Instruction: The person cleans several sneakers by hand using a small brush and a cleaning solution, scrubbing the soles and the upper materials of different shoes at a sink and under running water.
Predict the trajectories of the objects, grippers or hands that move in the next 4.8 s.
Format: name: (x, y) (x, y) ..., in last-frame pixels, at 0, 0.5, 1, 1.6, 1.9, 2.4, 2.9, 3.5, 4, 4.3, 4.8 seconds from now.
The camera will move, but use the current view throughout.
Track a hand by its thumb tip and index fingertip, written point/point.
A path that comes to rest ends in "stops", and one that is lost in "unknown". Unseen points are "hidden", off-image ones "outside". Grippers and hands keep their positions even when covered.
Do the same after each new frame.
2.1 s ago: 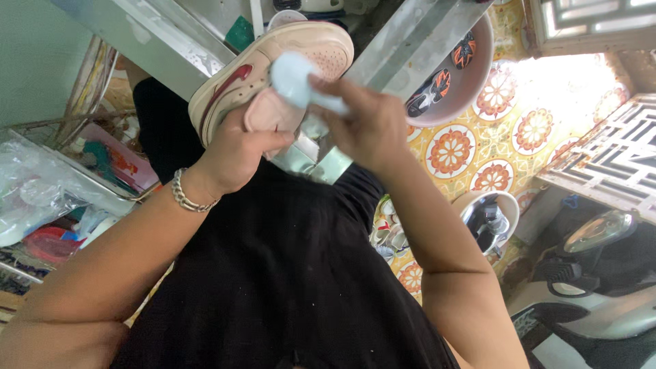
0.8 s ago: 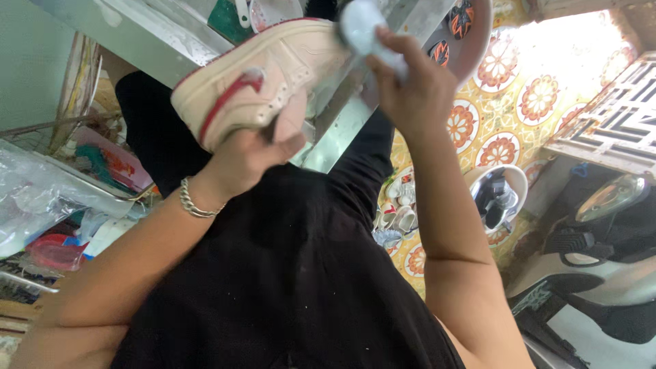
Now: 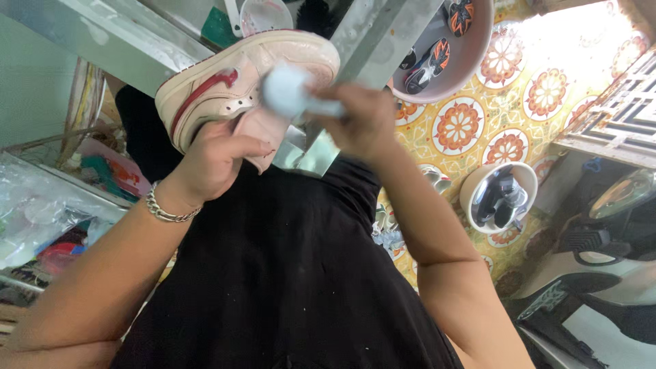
cream sneaker with red swoosh: (246, 87) (246, 75) (232, 72) (230, 76) (171, 76) (173, 94) (238, 115) (252, 120) (251, 126) stops
light blue scrub brush: (297, 94) (270, 139) (278, 109) (232, 150) outside (268, 30) (265, 65) (253, 82) (253, 100) (256, 105) (259, 102)
left hand: (265, 141)/(280, 112) (284, 157)/(286, 127) (214, 105)/(262, 81) (143, 77)/(233, 53) (156, 114)/(190, 69) (179, 113)/(158, 101) (237, 50)/(228, 31) (246, 74)/(259, 52) (225, 43)/(248, 46) (229, 43)/(250, 45) (230, 38)/(248, 44)
right hand: (311, 108)/(318, 84) (301, 145)/(299, 121) (299, 133)/(297, 110) (269, 148)/(257, 128) (299, 20)/outside (286, 50)/(287, 30) (286, 86)/(287, 49) (275, 94)/(276, 62) (282, 106)/(275, 83) (281, 103)/(276, 81) (284, 106)/(278, 86)

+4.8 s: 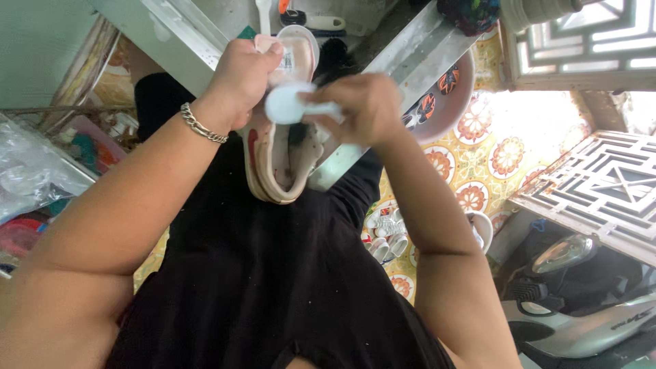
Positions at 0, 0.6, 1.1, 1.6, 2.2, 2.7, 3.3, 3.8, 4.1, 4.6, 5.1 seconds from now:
cream sneaker with red swoosh: (280, 128) (279, 129) (284, 127) (285, 127) (284, 127) (293, 127) (292, 128) (292, 130) (294, 134) (294, 127) (302, 107)
light blue scrub brush: (297, 106) (299, 107) (303, 87) (338, 74) (313, 92) (338, 50) (327, 57) (323, 68) (324, 65) (336, 89) (365, 103)
left hand: (281, 45)/(293, 55) (288, 49)/(302, 59) (281, 48)/(301, 61) (281, 51)/(302, 67) (283, 53)/(304, 64) (294, 98)/(311, 72) (293, 101)/(304, 88) (293, 108)/(302, 93) (292, 108)/(295, 101) (290, 93)/(293, 89) (282, 67)/(272, 35)
right hand: (317, 114)/(318, 96) (324, 107)/(315, 94) (313, 103)/(315, 80) (324, 95)/(334, 70) (319, 109)/(325, 88) (319, 78)/(337, 53) (313, 85)/(329, 61) (312, 92)/(324, 64) (316, 89)/(324, 64) (334, 106)/(354, 87) (327, 135)/(326, 122)

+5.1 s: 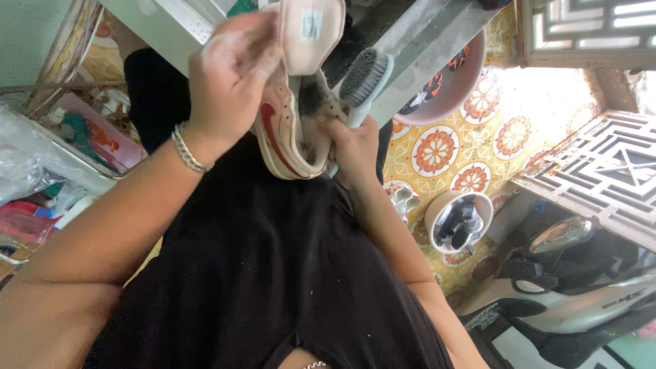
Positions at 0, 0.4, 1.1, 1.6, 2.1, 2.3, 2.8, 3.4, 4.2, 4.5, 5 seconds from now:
cream sneaker with red swoosh: (297, 92) (292, 55) outside outside (347, 42) (344, 46) (348, 56) (356, 56) (355, 52) (352, 52) (345, 49)
light blue scrub brush: (364, 87) (379, 56) (375, 45) (372, 38) (388, 45) (362, 76) (372, 91) (361, 82) (355, 85) (377, 65) (380, 76)
left hand: (274, 49)/(262, 13) (236, 33)/(288, 33) outside outside (347, 6)/(355, 30) outside/(360, 31) (352, 8)/(360, 32) (353, 2)/(365, 28) stops
right hand: (324, 122)/(323, 108) (339, 81)/(343, 56) outside (372, 75)/(381, 31) (385, 57)/(388, 51) (374, 79)/(374, 65) (381, 93)/(378, 73) (373, 105)/(369, 81) (365, 101)/(372, 84) (375, 79)/(384, 61) (388, 90)/(391, 68)

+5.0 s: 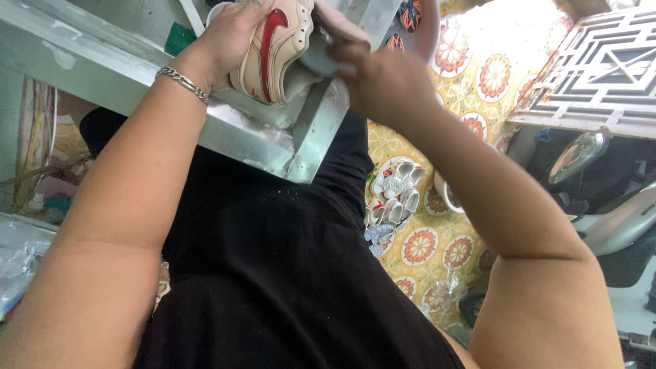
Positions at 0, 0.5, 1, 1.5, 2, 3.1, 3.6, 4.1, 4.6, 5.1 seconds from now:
cream sneaker with red swoosh: (282, 46) (283, 46) (282, 45) (284, 57) (283, 56) (287, 46) (288, 38) (297, 75) (260, 75) (280, 81)
light blue scrub brush: (323, 59) (325, 37) (298, 85) (320, 65) (319, 61) (329, 74) (315, 84) (352, 67) (335, 57) (304, 120)
left hand: outside/(292, 21) outside/(292, 22) outside/(294, 22) (277, 1)/(295, 27) (277, 5)/(293, 27) outside/(290, 19) outside/(305, 15) (254, 60)/(269, 66) (297, 155)/(280, 109) (302, 146)/(297, 125)
right hand: (335, 71)/(330, 48) (327, 50)/(328, 33) (307, 83)/(308, 59) (331, 80)/(324, 56) (332, 65)/(321, 47) (339, 92)/(338, 68) (332, 93)/(342, 76) (334, 96)/(334, 83) (335, 92)/(336, 71) (323, 128)/(329, 100)

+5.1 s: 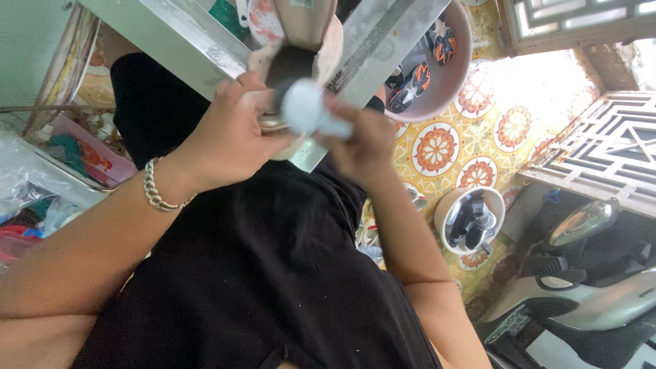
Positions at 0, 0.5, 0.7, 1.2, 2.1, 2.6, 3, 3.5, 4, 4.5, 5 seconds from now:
cream sneaker with red swoosh: (295, 67) (293, 66) (292, 69) (293, 70) (216, 37) (202, 34) (198, 45) (215, 74) (233, 69) stops
light blue scrub brush: (313, 112) (306, 121) (324, 96) (327, 80) (364, 24) (287, 26) (303, 8) (310, 83) (342, 62) (331, 66) (302, 87)
left hand: (302, 135)/(302, 114) (301, 136)/(301, 116) (301, 136)/(300, 120) (300, 131)/(298, 108) (264, 122)/(258, 95) (229, 114)/(220, 108) (245, 115)/(209, 85) (289, 92)/(295, 71) (292, 89)/(302, 62) (288, 94)/(299, 54) (290, 96)/(298, 50)
right hand: (329, 124)/(341, 99) (326, 128)/(335, 102) (333, 121)/(337, 99) (322, 111)/(338, 84) (353, 49)/(370, 23) (293, 34)/(292, 26) (321, 30)/(324, 6) (316, 107)/(330, 89) (330, 92)/(344, 68) (323, 90)/(336, 65) (314, 106)/(325, 83)

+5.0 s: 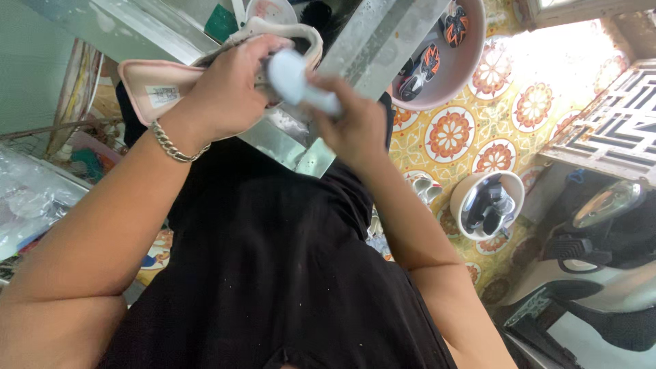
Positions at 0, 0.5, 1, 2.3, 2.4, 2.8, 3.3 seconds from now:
cream sneaker with red swoosh: (226, 72) (228, 75) (230, 75) (240, 101) (238, 101) (242, 90) (189, 83)
light blue scrub brush: (297, 83) (282, 89) (296, 75) (310, 61) (285, 71) (326, 65) (357, 51)
left hand: (285, 93)/(291, 46) (265, 83)/(294, 34) (201, 24)/(294, 20) (256, 151)/(263, 149) (254, 152)/(255, 148) (193, 122)/(183, 77) (121, 37)/(210, 37)
right hand: (310, 102)/(320, 78) (303, 108)/(313, 82) (303, 106)/(308, 83) (312, 104)/(319, 71) (283, 121)/(291, 87) (289, 108)/(295, 91) (337, 93)/(336, 85)

